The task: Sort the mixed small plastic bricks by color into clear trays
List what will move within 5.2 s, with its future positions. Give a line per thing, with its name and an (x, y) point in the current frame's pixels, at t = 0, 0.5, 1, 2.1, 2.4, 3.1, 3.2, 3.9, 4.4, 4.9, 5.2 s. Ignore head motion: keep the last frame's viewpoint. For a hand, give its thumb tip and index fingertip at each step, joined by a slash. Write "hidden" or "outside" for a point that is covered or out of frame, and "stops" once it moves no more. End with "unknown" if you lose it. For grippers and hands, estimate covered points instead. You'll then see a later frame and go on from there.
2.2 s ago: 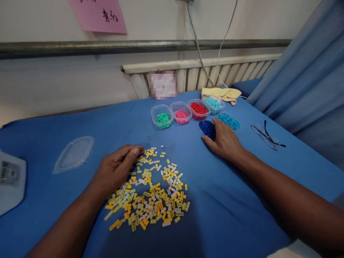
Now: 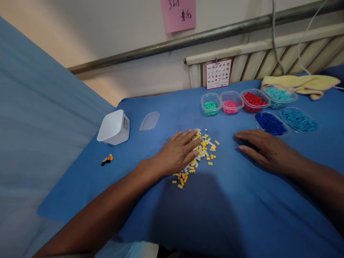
clear plastic lid tray: (150, 120) (150, 120) (150, 120) (154, 127) (167, 127) (190, 142) (193, 140) (216, 130) stops
pile of yellow and white bricks: (195, 154) (197, 150) (201, 150) (192, 159) (182, 159) (191, 168) (191, 168) (197, 162) (195, 163) (195, 160) (194, 160)
left hand: (199, 154)/(202, 140) (202, 162)/(194, 135) (219, 170)/(219, 149) (156, 136)/(160, 131) (165, 141)/(171, 136) (181, 152)/(187, 150) (181, 150)/(188, 144) (192, 149)/(190, 134) (193, 164)/(195, 144) (196, 180)/(204, 158) (188, 166)/(193, 158)
right hand: (240, 150)/(232, 139) (239, 149)/(231, 139) (240, 149)/(232, 138) (192, 162)/(188, 141) (174, 182)/(172, 156) (211, 154)/(207, 151) (214, 151)/(212, 149) (213, 163)/(202, 155) (212, 167)/(201, 163) (211, 168)/(202, 167) (214, 161)/(206, 160)

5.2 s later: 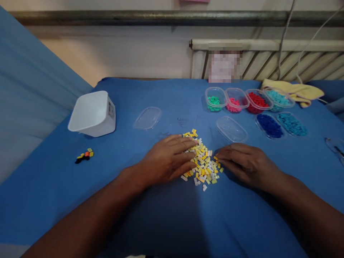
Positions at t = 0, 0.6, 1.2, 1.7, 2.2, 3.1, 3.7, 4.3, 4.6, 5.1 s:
small white brick: hidden hidden hidden (216, 178) (238, 133) (236, 137) stops
left hand: (193, 166)/(198, 157) (197, 166)/(198, 140) (197, 163)/(200, 138) (180, 137)/(186, 130) (181, 141)/(186, 136) (183, 142)/(188, 139) (183, 143)/(189, 140) (182, 140)/(187, 138) (170, 130)/(172, 128) (171, 132)/(174, 131)
right hand: (221, 162)/(214, 159) (220, 160)/(216, 157) (216, 182)/(212, 175) (219, 181)/(217, 180) (242, 137)/(238, 133) (230, 143)/(235, 125) (223, 149)/(217, 147) (213, 158)/(209, 155) (223, 153)/(219, 152) (243, 135)/(240, 132)

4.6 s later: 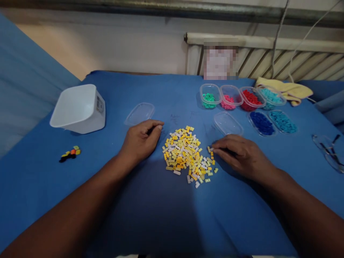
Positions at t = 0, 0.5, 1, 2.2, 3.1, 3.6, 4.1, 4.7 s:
right hand: (217, 151)/(212, 150) (236, 133)/(234, 130) (227, 137)/(232, 122) (238, 130)/(237, 126) (206, 170)/(201, 168) (209, 164)/(204, 161) (207, 166)/(203, 165) (209, 161)/(206, 162)

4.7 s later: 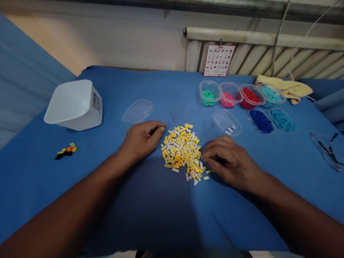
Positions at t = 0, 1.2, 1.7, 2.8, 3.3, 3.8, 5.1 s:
right hand: (207, 159)/(205, 160) (204, 176)/(199, 174) (211, 158)/(205, 155) (204, 168)/(198, 170) (194, 183)/(192, 178) (203, 170)/(200, 171) (197, 183)/(188, 182)

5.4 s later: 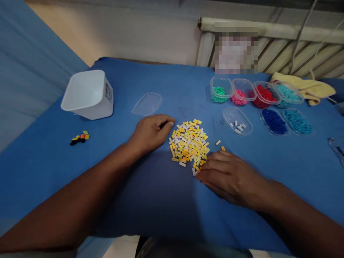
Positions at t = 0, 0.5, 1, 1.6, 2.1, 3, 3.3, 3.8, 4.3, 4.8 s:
left hand: (173, 124)/(175, 124) (173, 124)/(175, 124) (172, 122)/(175, 122) (173, 123)/(175, 123) (172, 124)/(176, 123) (173, 123)/(175, 124) (173, 123)/(175, 123) (179, 168)/(179, 175) (183, 163)/(184, 165) (193, 168)/(194, 168)
right hand: (203, 182)/(196, 181) (213, 161)/(208, 155) (243, 124)/(242, 121) (240, 128)/(239, 124) (200, 177)/(190, 174) (246, 125)/(242, 122) (252, 120)/(250, 115) (246, 128)/(241, 126) (225, 152)/(217, 149) (210, 172)/(205, 168)

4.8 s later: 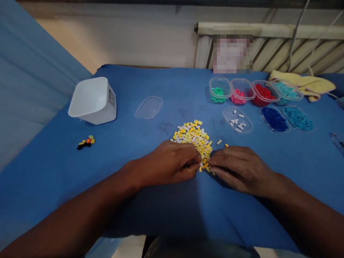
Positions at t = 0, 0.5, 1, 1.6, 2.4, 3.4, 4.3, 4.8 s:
pile of yellow and white bricks: (194, 141) (201, 145) (199, 146) (202, 148) stops
left hand: (196, 167)/(197, 168) (204, 166)/(211, 145) (204, 177)/(213, 152) (201, 163)/(205, 144) (197, 159)/(201, 159) (203, 152)/(202, 152) (206, 157)/(205, 159) (207, 164)/(206, 162)
right hand: (212, 170)/(208, 166) (235, 134)/(234, 131) (228, 139)/(222, 135) (215, 147)/(211, 143) (214, 145)/(209, 143) (216, 146)/(213, 146) (210, 157)/(206, 156) (213, 161)/(213, 162)

